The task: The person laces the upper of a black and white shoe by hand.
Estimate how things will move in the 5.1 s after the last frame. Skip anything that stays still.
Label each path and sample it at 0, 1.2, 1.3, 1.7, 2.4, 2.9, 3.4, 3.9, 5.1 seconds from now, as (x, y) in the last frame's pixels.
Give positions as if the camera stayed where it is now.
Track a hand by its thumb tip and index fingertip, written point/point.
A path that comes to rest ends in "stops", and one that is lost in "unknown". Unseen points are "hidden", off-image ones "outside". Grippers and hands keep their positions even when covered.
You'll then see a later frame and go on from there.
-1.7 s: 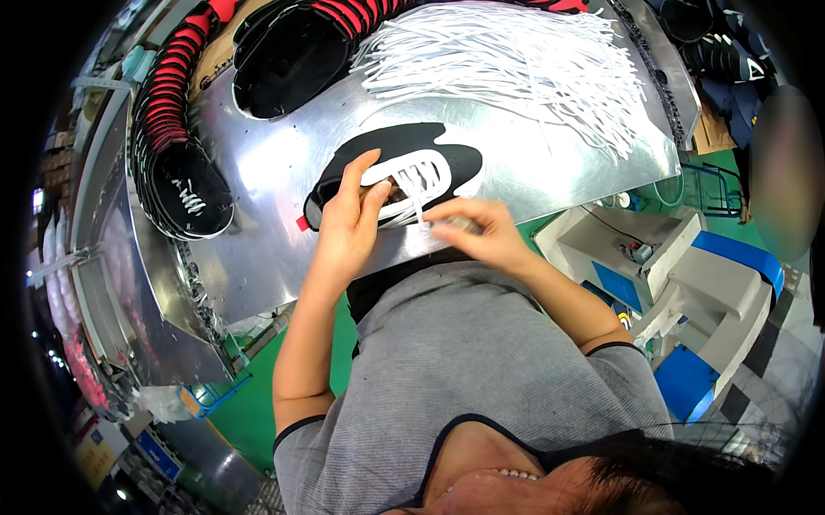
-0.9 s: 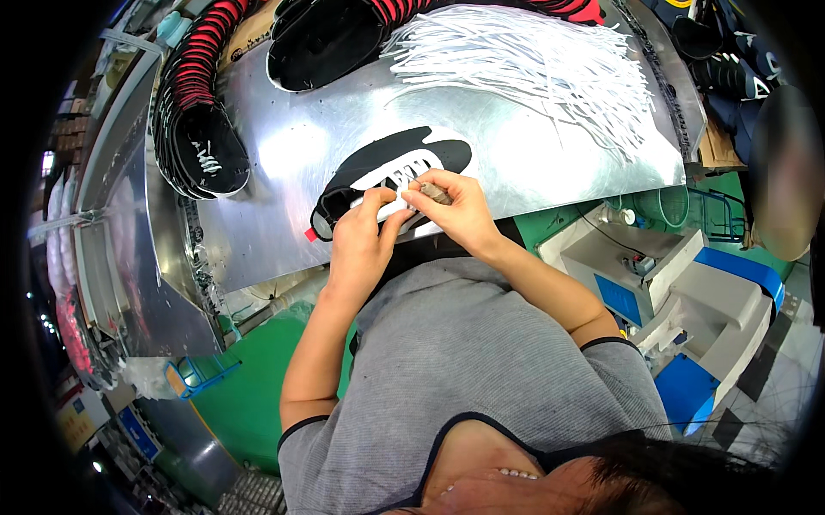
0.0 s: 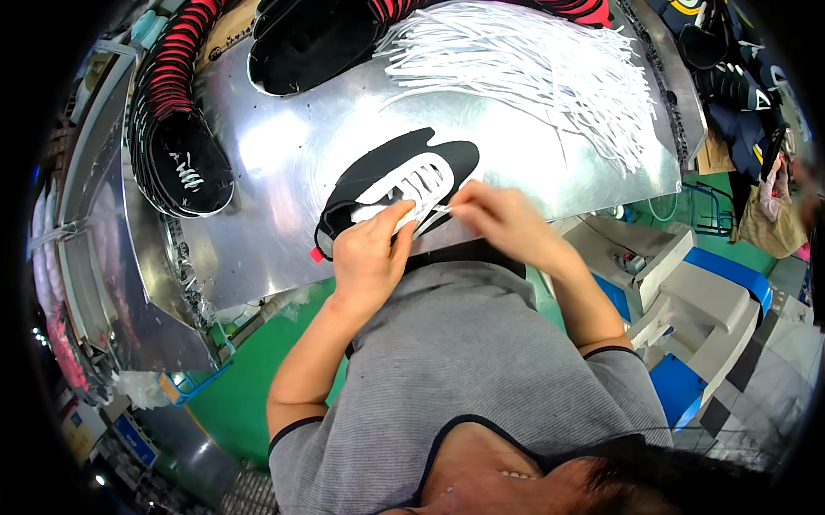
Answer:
black and white shoe upper: (397, 187) (301, 189) (246, 179) (207, 153) (198, 163) (147, 208) (125, 271) (126, 267) (120, 268)
stack of laced black and red shoe uppers: (165, 88) (165, 88) (165, 88) (165, 90) (183, 83) (146, 89) (113, 151) (107, 145) (105, 151)
stack of unlaced black, white and red shoe uppers: (342, 28) (342, 28) (342, 28) (342, 28) (342, 28) (342, 28) (342, 28) (342, 28) outside
small lacing awl: (458, 207) hidden hidden (440, 131) stops
left hand: (414, 226)/(410, 207) (307, 176)/(302, 145) (286, 150)/(272, 128) (200, 93)/(194, 116) (173, 100)/(181, 101) (118, 144)/(125, 134) (91, 208)/(102, 195) (113, 225)/(114, 224) (272, 49)/(293, 44)
right hand: (455, 202)/(454, 201) (420, 125)/(417, 112) (430, 124)/(425, 111) (294, 10)/outside (229, 1)/outside unknown

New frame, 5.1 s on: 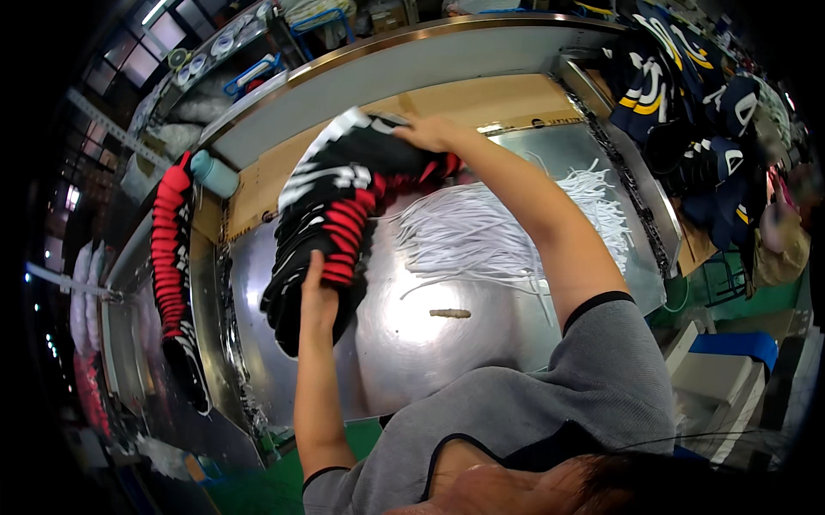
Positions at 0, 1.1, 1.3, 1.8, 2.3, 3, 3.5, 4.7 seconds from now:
black and white shoe upper: hidden (415, 363) (429, 353) (419, 361) (408, 337) (402, 338) (396, 348) (407, 353)
stack of unlaced black, white and red shoe uppers: (346, 193) (322, 232) stops
small lacing awl: (450, 313) (408, 208) (417, 224) (442, 270) (467, 318) (452, 329) (448, 350) (475, 322)
white shoelace: hidden hidden hidden (572, 327) (506, 387) (434, 359) (431, 368) (436, 374)
left hand: (318, 244)/(333, 233) (357, 360)/(377, 351) (369, 349)/(371, 330) (428, 384)/(421, 365) (407, 343)/(400, 337) (409, 333)/(423, 326) (411, 344)/(414, 342) (414, 348)/(416, 345)
right hand: (405, 122)/(412, 106) (402, 218)/(401, 209) (396, 208)/(394, 203) (657, 351)/(660, 339) (449, 322)/(447, 316) (430, 335)/(443, 318) (430, 359)/(436, 342) (446, 339)/(451, 314)

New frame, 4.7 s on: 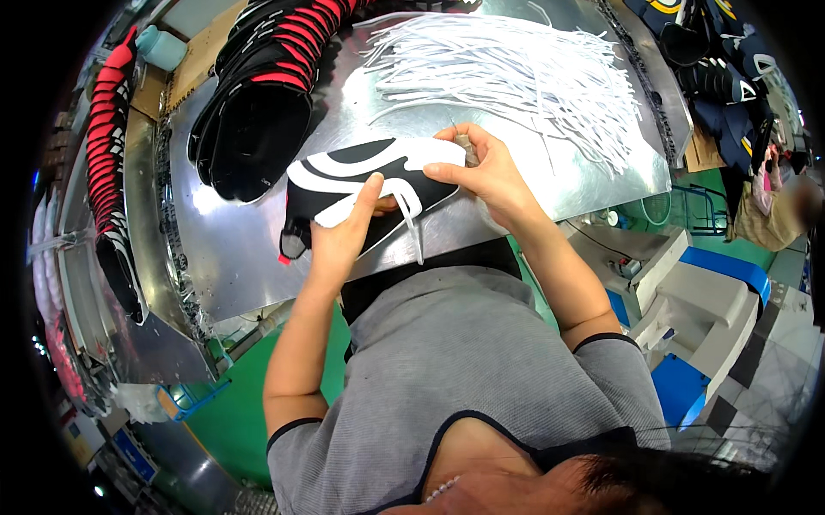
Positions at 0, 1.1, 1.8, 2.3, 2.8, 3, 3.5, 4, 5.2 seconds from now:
black and white shoe upper: (374, 191) (384, 180) (381, 182) (383, 178) (385, 183) (382, 187) (362, 189) (362, 192) (377, 167)
small lacing awl: (467, 149) (513, 220) (444, 166) (453, 196) (452, 203) (452, 206) (455, 153) (456, 160) (482, 156)
white shoelace: (411, 221) (472, 219) (436, 197) (436, 197) (410, 195) (436, 221) (411, 230) (407, 221) (398, 165)
left hand: (384, 182)/(386, 184) (386, 203)/(373, 186) (412, 183)/(401, 185) (407, 182)/(394, 188) (416, 202)/(416, 189) (391, 211)/(392, 201) (372, 202)/(375, 199) (381, 183)/(383, 179) (381, 172)/(377, 168)
right hand: (428, 166)/(435, 141) (478, 228)/(475, 223) (427, 170)/(432, 153) (442, 197)/(447, 197) (418, 196)/(429, 189) (458, 203)/(456, 193) (415, 174)/(430, 134) (426, 170)/(435, 152) (445, 165)/(441, 144)

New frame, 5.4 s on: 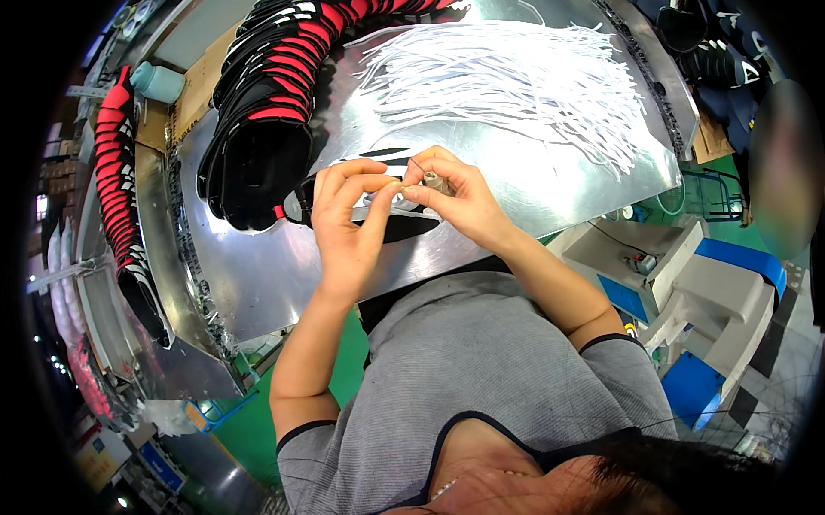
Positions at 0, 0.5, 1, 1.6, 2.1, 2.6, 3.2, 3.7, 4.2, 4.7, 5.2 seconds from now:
black and white shoe upper: (374, 196) (374, 214) (364, 214) (373, 211) (375, 205) (376, 203) (376, 211) (384, 206) (377, 197) (378, 196) (372, 201)
small lacing awl: (434, 182) (425, 182) (421, 198) (435, 195) hidden hidden hidden (484, 120) (425, 216) (422, 217) (404, 214)
white shoelace: (401, 196) (390, 210) (396, 228) (402, 222) (408, 219) (398, 213) (349, 218) (391, 206) stops
left hand: (394, 193)/(391, 188) (369, 180)/(387, 197) (384, 204)/(383, 200) (387, 206)/(386, 199) (387, 199)/(392, 220) (385, 196)/(379, 176) (312, 281)/(297, 278) (395, 235)/(384, 239) (396, 221)/(375, 214) (400, 220)/(379, 215) (394, 224)/(383, 215)
right hand: (407, 193)/(407, 186) (399, 193)/(400, 173) (405, 209)/(410, 188) (419, 200)/(420, 195) (413, 186)/(411, 165) (395, 172)/(393, 157) (391, 163)/(394, 146) (464, 138)/(466, 111) (424, 224)/(429, 215) (426, 221)/(430, 216) (403, 220)/(408, 207)

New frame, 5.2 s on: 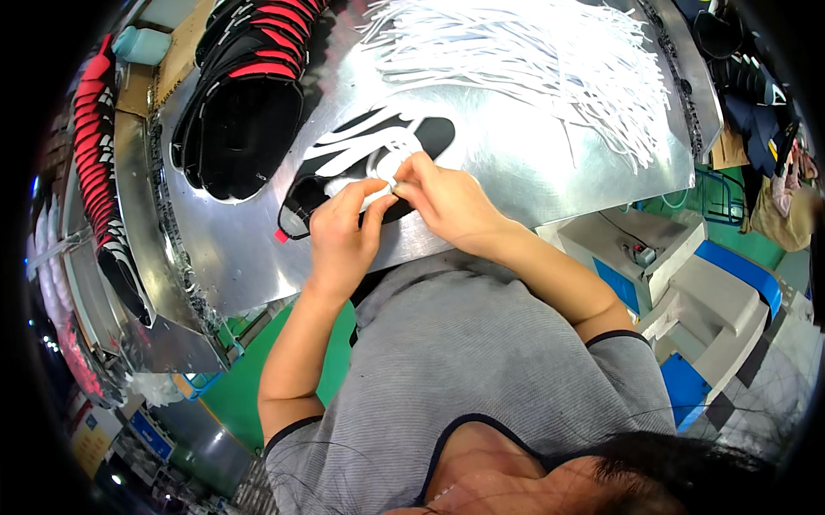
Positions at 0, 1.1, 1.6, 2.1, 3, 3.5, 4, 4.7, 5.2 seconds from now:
black and white shoe upper: (367, 170) (366, 184) (372, 185) (371, 205) (365, 193) (367, 189) (369, 191) (376, 180) (359, 149)
small lacing awl: (402, 185) (402, 182) (421, 138) (392, 158) (395, 170) (397, 177) (388, 180) (434, 141) hidden
white shoelace: (388, 171) (394, 199) (405, 189) (389, 197) (383, 204) (391, 193) (389, 196) (397, 173) (422, 207)
left hand: (391, 197)/(379, 186) (396, 223)/(393, 217) (399, 223)/(392, 218) (371, 189)/(337, 172) (372, 198)/(350, 167) (373, 189)/(346, 164) (375, 195)/(352, 165) (358, 188)/(345, 161) (379, 181)/(366, 172)
right hand: (401, 192)/(407, 177) (404, 196)/(399, 184) (400, 160)/(390, 143) (370, 176)/(368, 170) (374, 191)/(377, 181) (398, 185)/(409, 177) (394, 185)/(398, 175) (422, 166)/(427, 142) (461, 272)/(452, 266)

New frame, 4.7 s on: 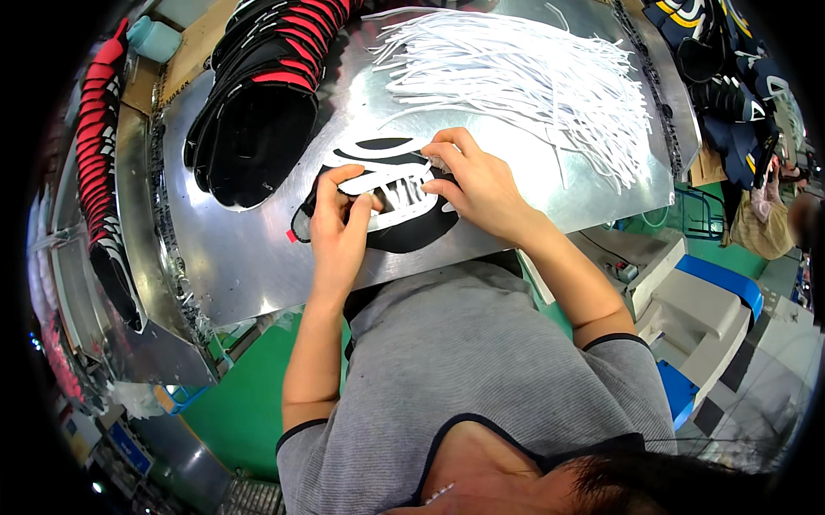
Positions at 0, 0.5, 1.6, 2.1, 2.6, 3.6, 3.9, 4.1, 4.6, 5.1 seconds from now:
black and white shoe upper: (383, 196) (369, 165) (385, 161) (383, 165) (391, 163) (382, 195) (394, 190) (378, 199) (366, 203) (372, 199)
small lacing awl: (438, 162) hidden (459, 161) (445, 148) (450, 191) (415, 180) (429, 170) (439, 163) (402, 163) (415, 181)
white shoelace: (404, 191) (426, 223) (427, 168) (416, 155) (422, 150) (415, 223) (493, 136) (410, 193) (396, 199) (402, 201)
left hand: (366, 202)/(355, 176) (386, 197)/(375, 188) (404, 189)/(401, 169) (415, 188)/(398, 175) (415, 186)/(400, 178) (402, 221)/(403, 218) (412, 231)/(410, 216) (402, 218)/(376, 173) (388, 190)/(359, 170) (386, 194)/(362, 172)
right hand: (426, 185)/(432, 163) (461, 285)/(453, 279) (432, 173)/(430, 166) (428, 151)/(431, 134) (447, 192)/(452, 189) (408, 194)/(404, 172) (542, 49)/(538, 31) (414, 178)/(412, 165) (386, 175)/(388, 164) (415, 186)/(417, 182)

